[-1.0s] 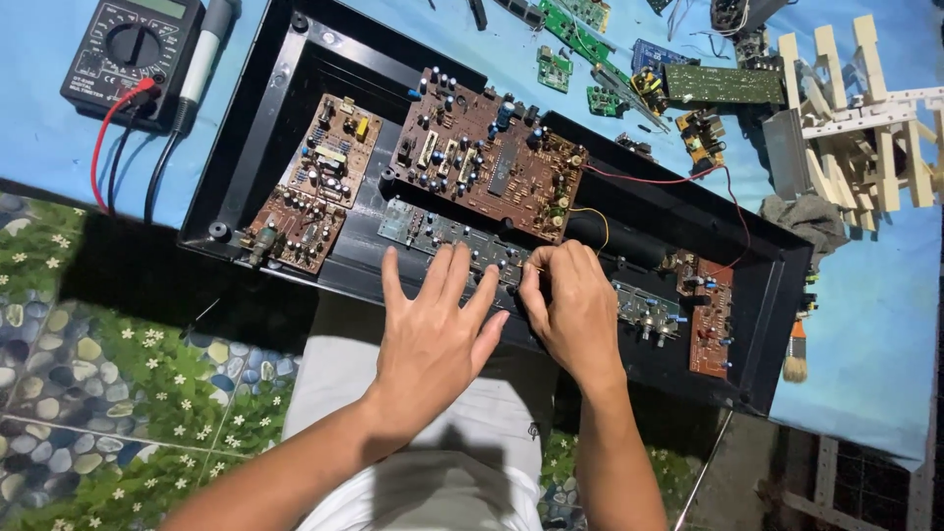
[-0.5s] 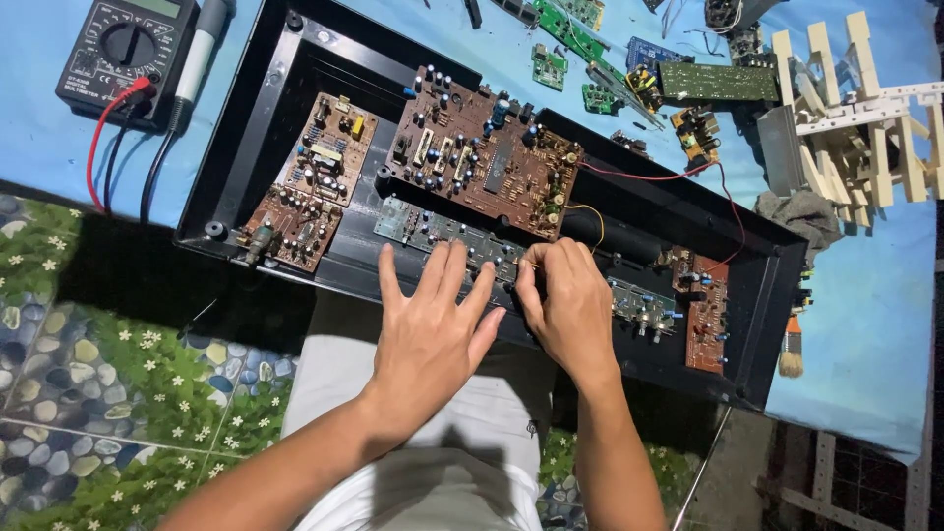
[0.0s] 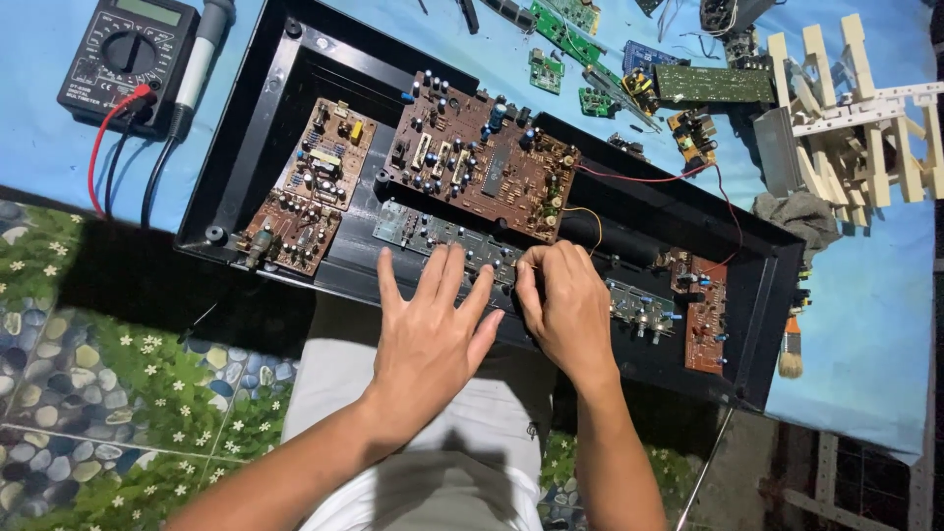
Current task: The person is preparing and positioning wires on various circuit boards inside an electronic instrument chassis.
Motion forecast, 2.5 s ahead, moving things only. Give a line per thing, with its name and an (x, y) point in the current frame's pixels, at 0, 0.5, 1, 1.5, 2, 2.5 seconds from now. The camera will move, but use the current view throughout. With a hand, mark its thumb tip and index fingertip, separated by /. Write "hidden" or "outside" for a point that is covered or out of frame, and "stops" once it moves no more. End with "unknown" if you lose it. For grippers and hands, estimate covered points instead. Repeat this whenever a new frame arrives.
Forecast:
short yellow wire: (529, 265) (530, 266) (530, 265) (550, 310) (547, 330) hidden
left hand: (500, 309)/(486, 272) (500, 307)/(486, 271) (498, 310)/(486, 273) (524, 316)/(526, 290) (518, 325)/(532, 315) (535, 363)/(558, 367)
right hand: (524, 263)/(528, 270) (523, 264)/(526, 269) (523, 263)/(525, 268) (544, 311)/(541, 309) (569, 355)/(566, 355) (522, 399)/(523, 401)

